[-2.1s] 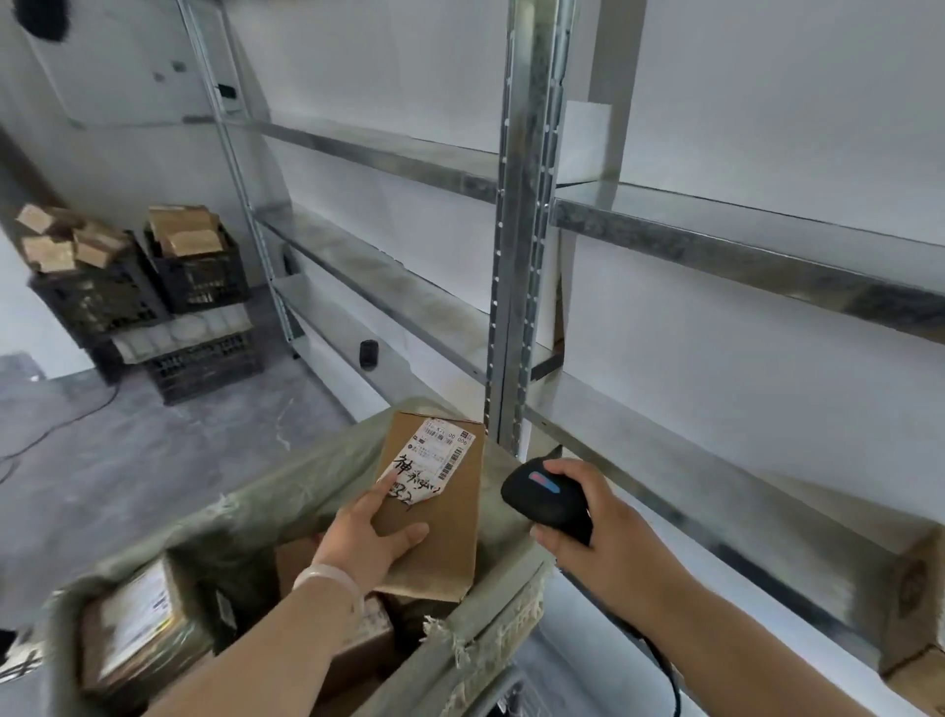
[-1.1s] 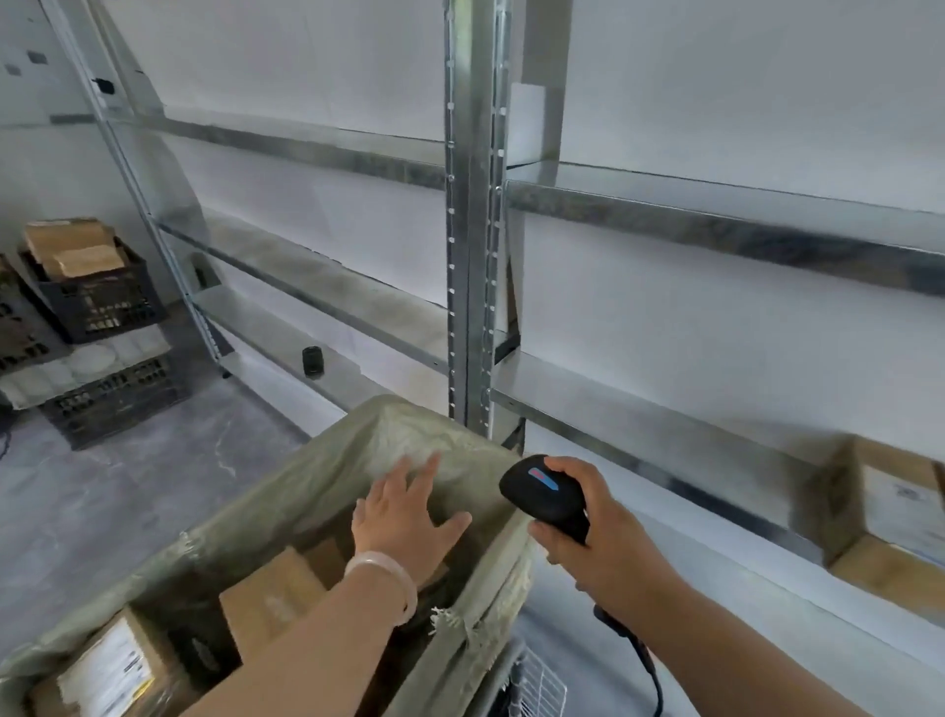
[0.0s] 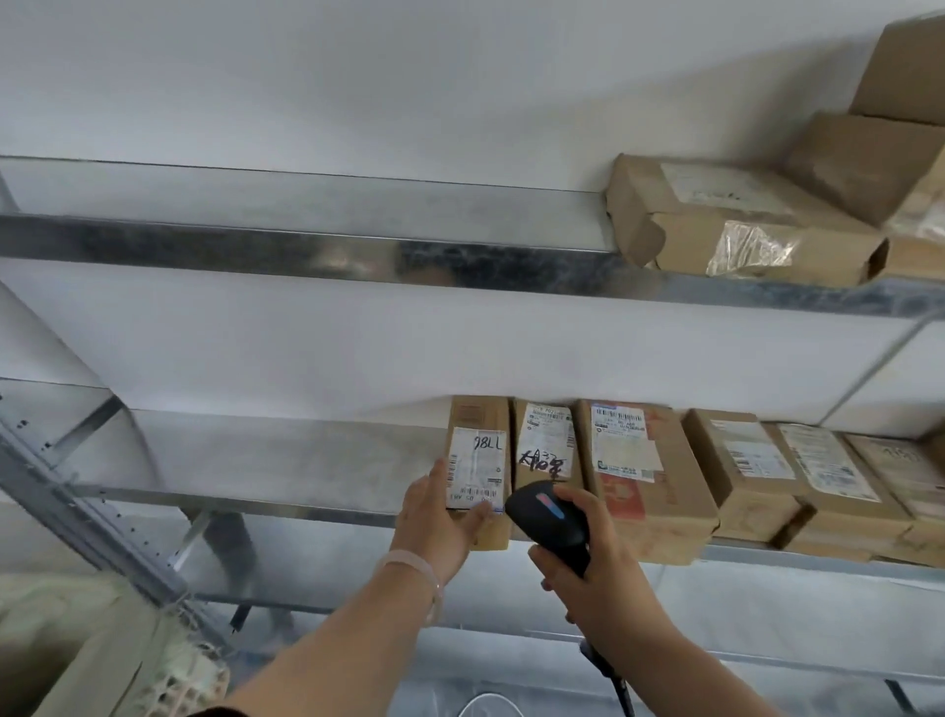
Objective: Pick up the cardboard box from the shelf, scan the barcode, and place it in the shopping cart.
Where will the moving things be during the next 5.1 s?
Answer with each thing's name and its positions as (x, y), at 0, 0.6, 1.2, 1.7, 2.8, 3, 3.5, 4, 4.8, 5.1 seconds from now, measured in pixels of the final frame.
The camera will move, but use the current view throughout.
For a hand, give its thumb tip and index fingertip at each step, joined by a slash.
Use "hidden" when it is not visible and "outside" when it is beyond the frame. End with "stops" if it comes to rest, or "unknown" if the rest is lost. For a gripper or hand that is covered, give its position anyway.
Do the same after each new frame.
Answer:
black barcode scanner: (549, 522) (559, 509) (536, 484) (495, 406) (347, 482) (360, 469) (290, 515) (377, 467) (375, 480) (348, 477)
long narrow cardboard box marked 7786: (478, 470) (485, 460) (444, 466) (357, 458) (136, 560) (153, 594) (117, 642) (90, 676) outside outside
left hand: (489, 499)/(461, 454) (497, 494)/(456, 462) (445, 500)/(414, 470) (373, 499)/(355, 454) (257, 549)/(228, 494) (220, 554)/(216, 511) (223, 537)/(218, 497) (144, 546)/(169, 528) (176, 563)/(92, 482) (166, 599)/(135, 481)
right hand: (528, 551)/(551, 497) (543, 538)/(562, 485) (520, 515)/(538, 461) (477, 423)/(508, 379) (322, 518)/(357, 446) (332, 503)/(370, 434) (279, 561)/(291, 485) (349, 499)/(390, 426) (344, 513)/(389, 439) (328, 513)/(355, 435)

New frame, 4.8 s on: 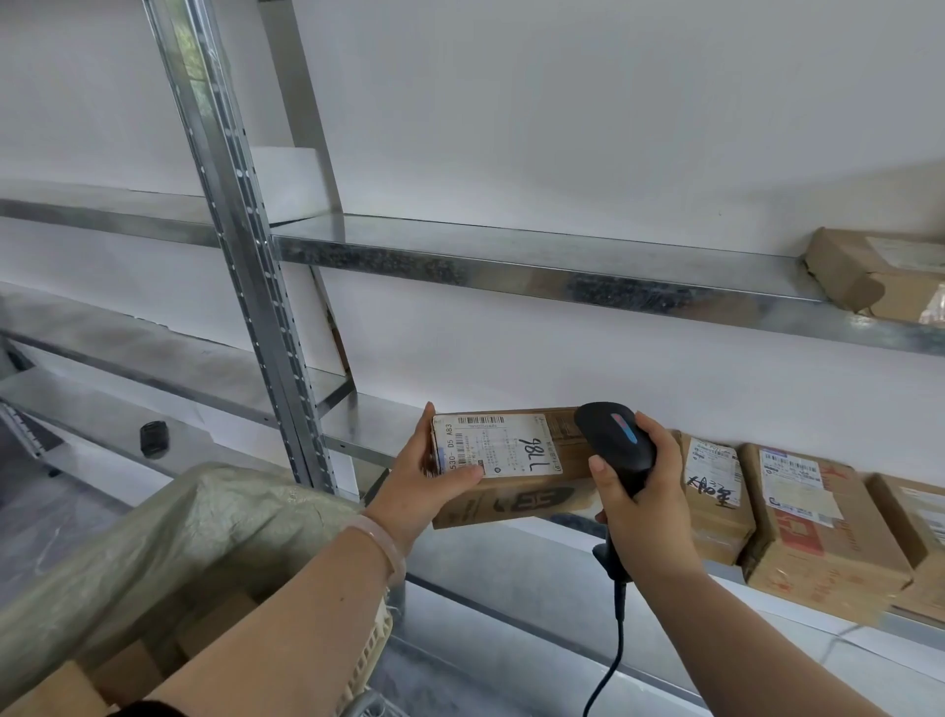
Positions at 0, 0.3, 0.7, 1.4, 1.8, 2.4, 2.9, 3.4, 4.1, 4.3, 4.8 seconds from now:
black barcode scanner: (617, 442) (600, 435) (562, 442) (570, 437) (567, 424) (552, 426) (548, 424) (521, 428) (403, 462) (361, 472) (226, 520)
long narrow cardboard box marked 7786: (514, 466) (515, 493) (508, 486) (508, 485) (501, 473) (495, 477) (501, 467) (470, 480) (403, 505) (381, 517) (299, 570)
left hand: (485, 468)/(450, 406) (472, 492)/(455, 415) (466, 473)/(456, 395) (481, 452)/(468, 387) (472, 407)/(468, 362) (475, 408)/(449, 367) (496, 439)/(432, 350) (454, 466)/(411, 394) (371, 495)/(315, 427) (336, 510)/(278, 442) (202, 572)/(119, 512)
right hand: (592, 461)/(629, 415) (584, 457)/(609, 407) (552, 467)/(567, 413) (557, 460)/(576, 412) (555, 451)/(576, 401) (540, 453)/(557, 400) (535, 452)/(554, 397) (510, 461)/(527, 404) (392, 496)/(406, 439) (345, 506)/(361, 445) (217, 563)/(214, 498)

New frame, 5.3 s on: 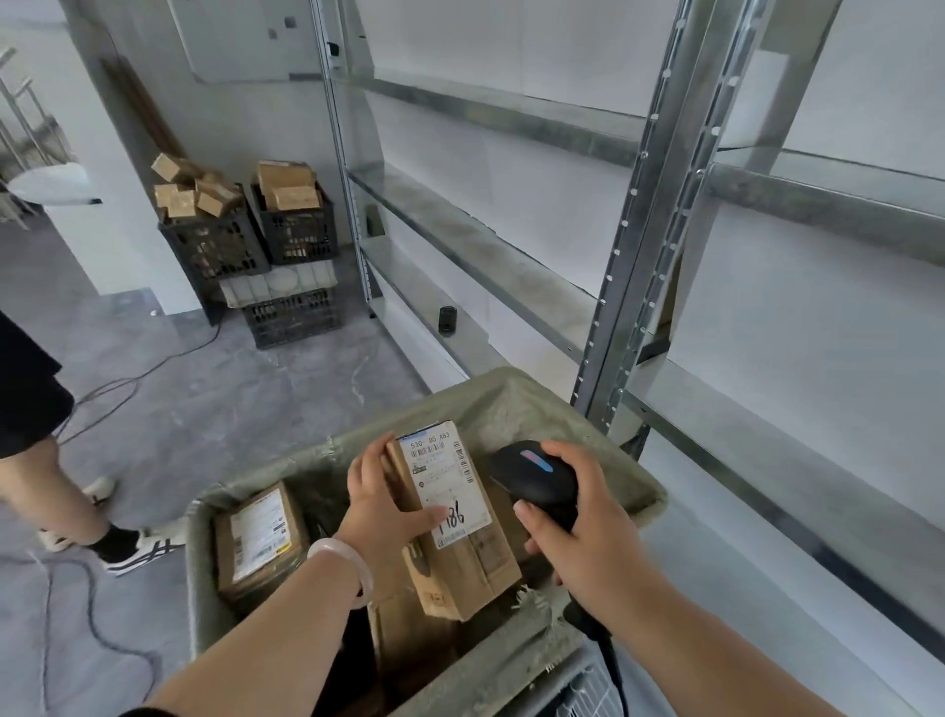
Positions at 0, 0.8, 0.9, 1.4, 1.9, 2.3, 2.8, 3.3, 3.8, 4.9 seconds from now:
black barcode scanner: (536, 478) (750, 476) (834, 508) outside outside outside outside outside (939, 528) (661, 478)
long narrow cardboard box marked 7786: (450, 520) (515, 477) stops
small cardboard box with bold handwriting: outside outside outside outside outside outside outside (831, 497) (708, 466) (511, 495)
left hand: (441, 511)/(391, 433) (655, 444)/(620, 370) (736, 468)/(696, 383) outside outside outside outside (932, 590)/(890, 473) (757, 537)/(724, 443) (541, 461)/(499, 402)
right hand: (517, 508)/(539, 449) (719, 506)/(764, 455) (794, 533)/(857, 488) outside outside outside outside outside (878, 549)/outside (631, 503)/(670, 453)

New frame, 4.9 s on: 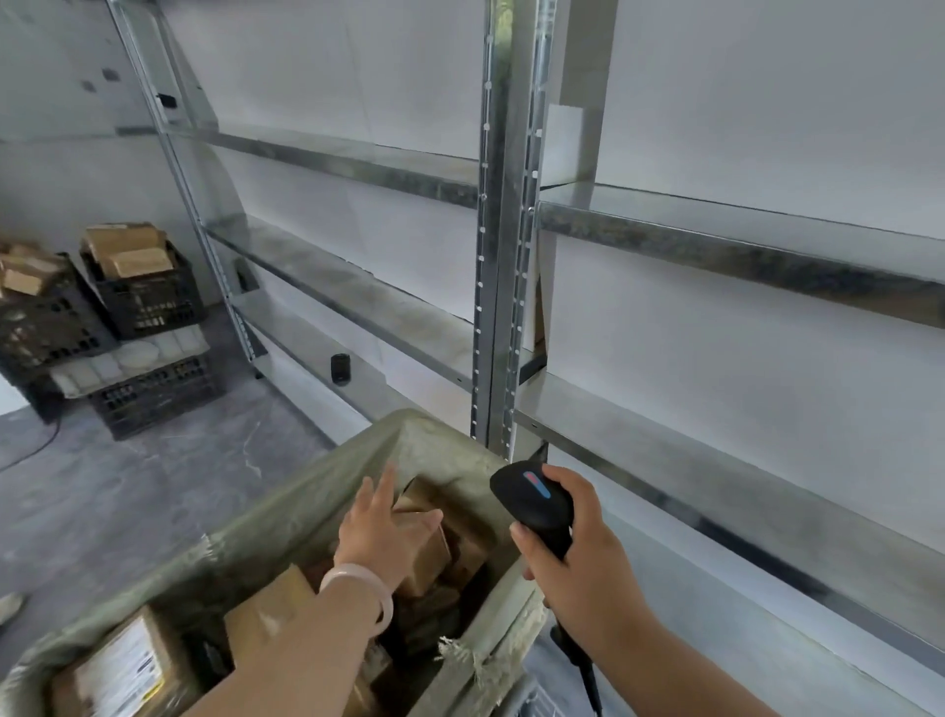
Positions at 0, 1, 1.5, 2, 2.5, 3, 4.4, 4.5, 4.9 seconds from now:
black barcode scanner: (534, 500) hidden hidden hidden hidden hidden outside (892, 525) (666, 473)
small cardboard box with bold handwriting: (418, 544) hidden hidden hidden hidden hidden hidden hidden (472, 627)
flat taped cardboard box marked 7786: outside outside outside outside outside outside (662, 486) (619, 492) (427, 500)
left hand: (435, 506)/(385, 454) outside outside outside outside outside (679, 562)/(638, 471) (632, 561)/(587, 475) (433, 535)/(364, 469)

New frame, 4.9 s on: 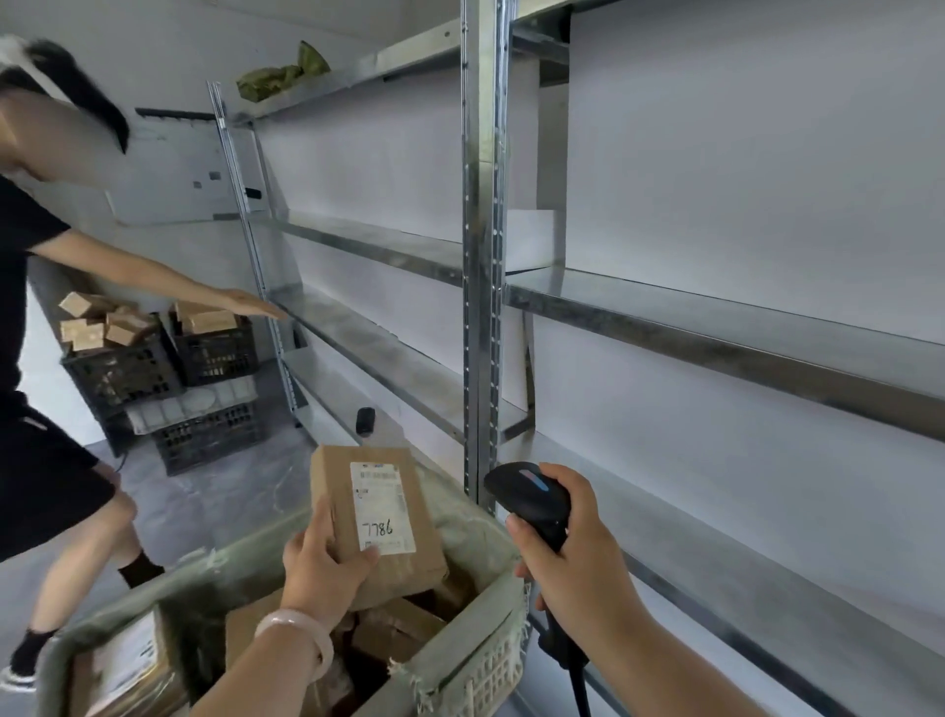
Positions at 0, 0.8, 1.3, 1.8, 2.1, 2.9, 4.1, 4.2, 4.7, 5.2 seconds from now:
black barcode scanner: (530, 497) outside hidden hidden hidden outside outside outside outside outside
left hand: (374, 549)/(328, 489) (920, 445)/(889, 347) outside unknown
right hand: (508, 522)/(530, 472) outside unknown

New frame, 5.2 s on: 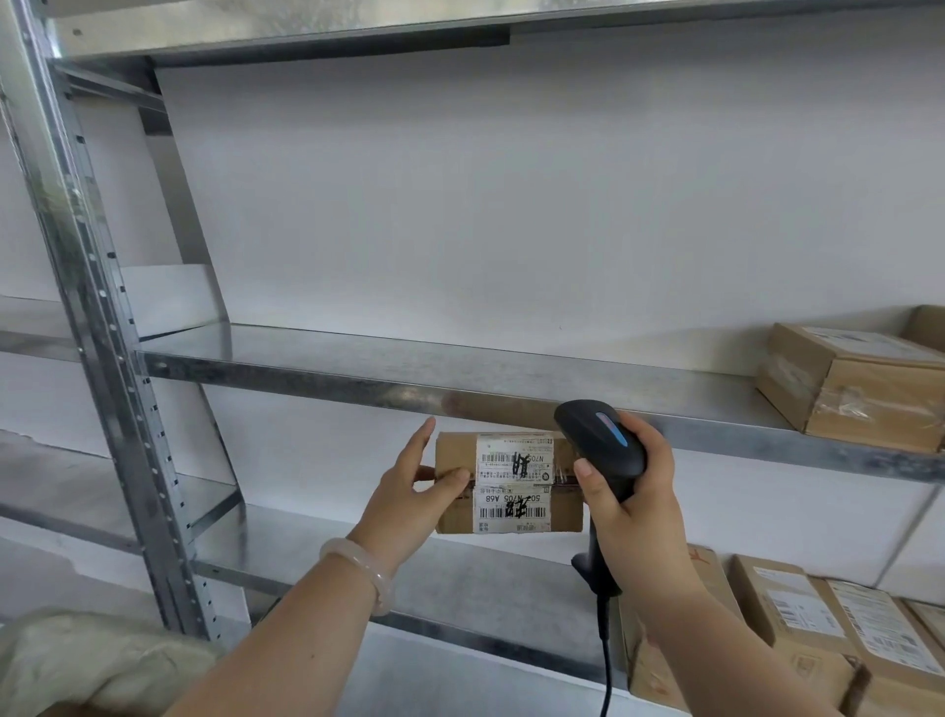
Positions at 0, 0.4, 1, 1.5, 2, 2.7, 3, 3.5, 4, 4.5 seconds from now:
black barcode scanner: (602, 442) (585, 443) (417, 546) (259, 612) (58, 666) outside (171, 551) (548, 439) outside outside
small cardboard box with dark tape stripe: (509, 482) (491, 489) (331, 495) (169, 565) outside outside outside hidden hidden hidden
medium cardboard box with clear tape: (855, 386) (855, 386) (855, 386) (855, 386) (855, 386) (855, 386) (855, 386) (855, 386) (855, 386) (886, 377)
left hand: (464, 464)/(436, 414) (449, 492)/(427, 432) (294, 514)/(263, 469) (136, 595)/(97, 559) outside outside (102, 558)/(59, 496) (496, 433)/(470, 356) (882, 407)/(820, 324) (877, 381)/(847, 328)
right hand: (583, 465)/(617, 419) (565, 465)/(596, 421) (406, 593)/(421, 516) (237, 670)/(257, 588) outside/(48, 637) outside (151, 597)/(177, 524) (521, 475)/(560, 413) outside outside

